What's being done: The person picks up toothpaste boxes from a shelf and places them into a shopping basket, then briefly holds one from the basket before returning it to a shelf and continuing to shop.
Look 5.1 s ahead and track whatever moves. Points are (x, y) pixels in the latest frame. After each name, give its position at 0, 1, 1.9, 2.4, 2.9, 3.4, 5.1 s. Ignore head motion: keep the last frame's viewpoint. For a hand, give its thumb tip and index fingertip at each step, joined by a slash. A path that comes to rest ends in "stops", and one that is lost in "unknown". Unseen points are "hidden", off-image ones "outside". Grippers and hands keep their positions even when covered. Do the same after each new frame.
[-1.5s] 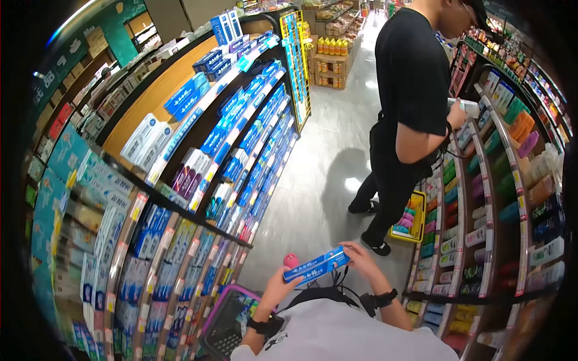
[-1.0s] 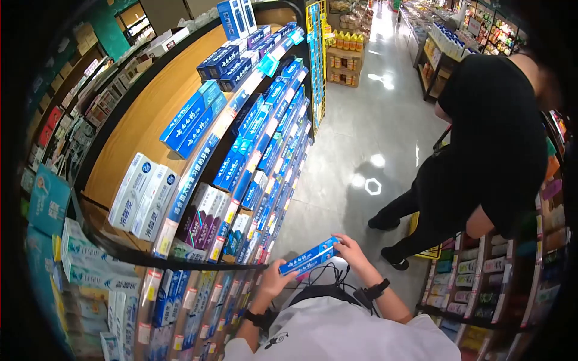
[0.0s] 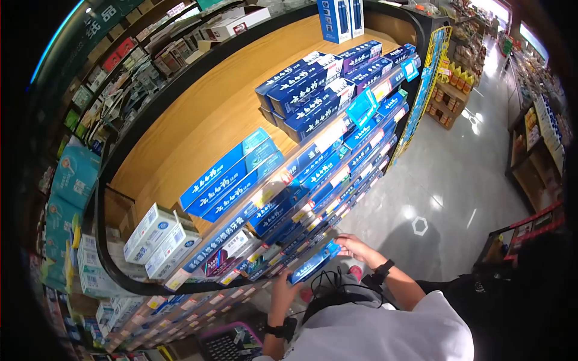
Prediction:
blue toothpaste box: (314, 263) (301, 250) hidden hidden hidden hidden hidden
left hand: (304, 283)/(293, 272) (292, 261)/(287, 258) (287, 254)/(283, 256) (290, 284)/(287, 284) (262, 314)/(261, 310) (279, 341)/(276, 339) outside
right hand: (336, 241)/(333, 241) (311, 241)/(311, 236) (322, 249)/(321, 247) (353, 252)/(354, 251) (384, 270)/(382, 272) (372, 255)/(374, 254) (209, 346)/(209, 344)

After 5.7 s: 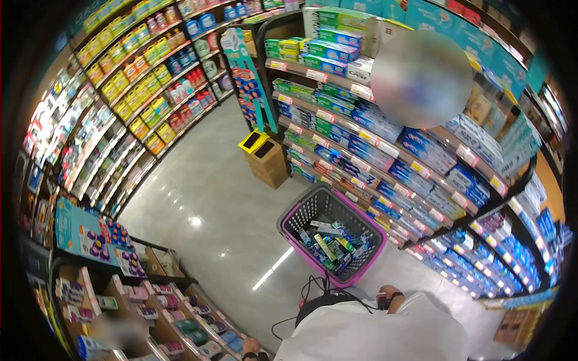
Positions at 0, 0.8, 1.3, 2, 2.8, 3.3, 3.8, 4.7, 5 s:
left hand: (258, 341)/(256, 342) (232, 307)/(229, 303) (206, 248)/(207, 249) (195, 145)/(195, 145) (280, 175)/(282, 177) (288, 168)/(288, 168) (304, 192)/(313, 191) (293, 206)/(300, 201) (293, 206)/(301, 201)
right hand: (380, 290)/(378, 289) (319, 229)/(319, 231) (257, 187)/(260, 189) (294, 264)/(295, 265) (284, 246)/(284, 249) (288, 233)/(290, 236) (300, 227)/(302, 230) (292, 231)/(298, 235) (294, 233)/(297, 234)

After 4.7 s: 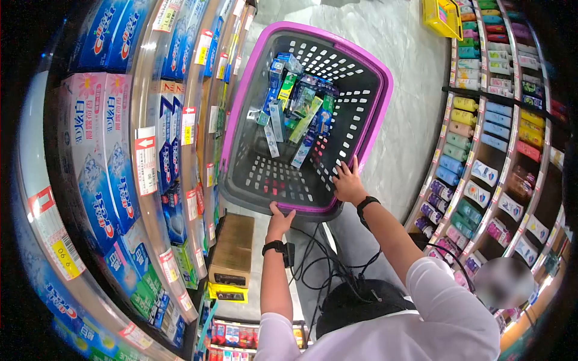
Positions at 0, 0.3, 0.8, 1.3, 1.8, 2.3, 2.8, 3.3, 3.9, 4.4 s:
gray shopping basket with pink rim: (304, 121) (304, 121) (307, 121) (309, 122) (306, 127) (302, 134) (297, 140) stops
left hand: (294, 212)/(274, 202) (293, 211)/(273, 202) (287, 200)/(277, 195) (284, 202)/(277, 192) (286, 211)/(274, 200) (282, 216)/(269, 208) (275, 224)/(263, 213) (267, 200)/(266, 201) (283, 132)/(278, 125) (254, 123)/(252, 119)
right hand: (336, 192)/(335, 179) (336, 188)/(333, 181) (329, 179)/(332, 172) (343, 170)/(344, 159) (339, 184)/(338, 168) (333, 184)/(334, 175) (327, 166)/(328, 164) (321, 164)/(323, 163) (289, 124)/(291, 119) (330, 167)/(329, 160)

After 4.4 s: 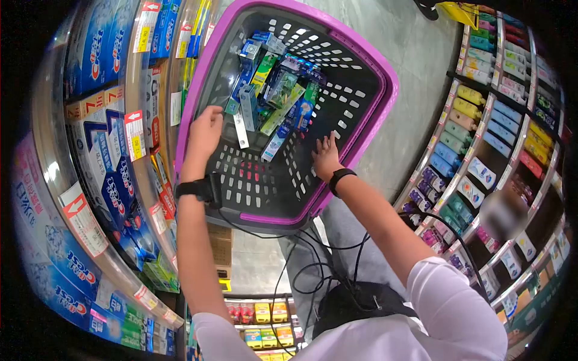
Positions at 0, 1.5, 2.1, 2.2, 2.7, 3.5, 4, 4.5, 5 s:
blue toothpaste box with silver edges: (268, 42) (266, 46) (271, 98) (290, 128) outside outside outside outside outside
left hand: (220, 117)/(218, 111) (251, 100)/(254, 77) (267, 187)/(262, 171) (270, 214)/(261, 197) (241, 342)/(228, 321) outside outside outside outside
right hand: (316, 163)/(315, 152) (256, 76)/(248, 65) (301, 124)/(293, 114) (309, 138)/(310, 119) (354, 320)/(339, 294) unknown

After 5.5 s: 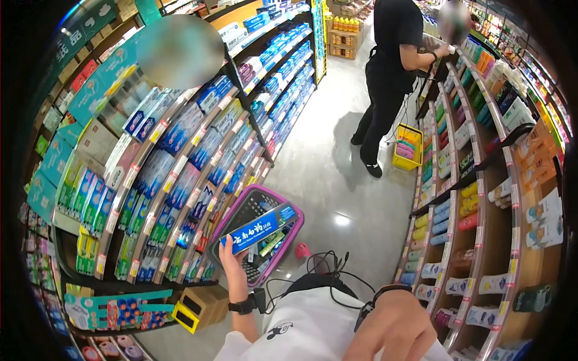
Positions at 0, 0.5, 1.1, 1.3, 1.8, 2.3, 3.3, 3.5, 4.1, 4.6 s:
blue toothpaste box with silver edges: (259, 228) (261, 166) (264, 119) (271, 103) (283, 95) (285, 65) (289, 43) (289, 38) (283, 36) (284, 39)
left hand: (227, 237)/(231, 237) (230, 167)/(234, 170) (238, 121)/(239, 126) (246, 106)/(247, 110) (262, 93)/(262, 98) (272, 63)/(269, 66) (285, 47)/(276, 48) (284, 44)/(277, 45) stops
right hand: outside (325, 147)/(325, 146) (335, 127)/(335, 128) (328, 107)/(328, 110) (319, 93)/(318, 97) (298, 64)/(300, 67) (298, 40)/(297, 38) (297, 34)/(298, 30) (290, 33)/(289, 31) (288, 35)/(286, 35)

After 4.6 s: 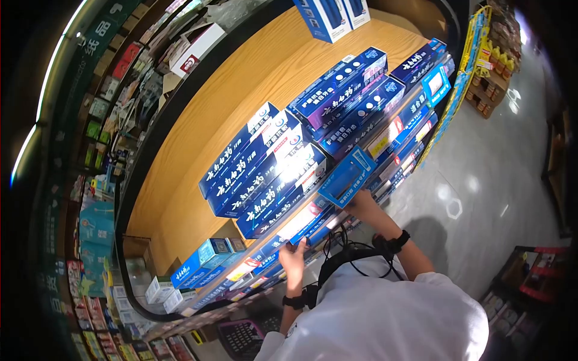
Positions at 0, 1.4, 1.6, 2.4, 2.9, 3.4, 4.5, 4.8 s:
left hand: (304, 240)/(295, 235) (274, 271)/(269, 266) (259, 301)/(255, 297) outside outside outside outside outside
right hand: (339, 208)/(340, 194) (362, 188)/(360, 182) (342, 225)/(350, 222) (234, 320)/(233, 319) (207, 337)/(207, 334) outside outside outside

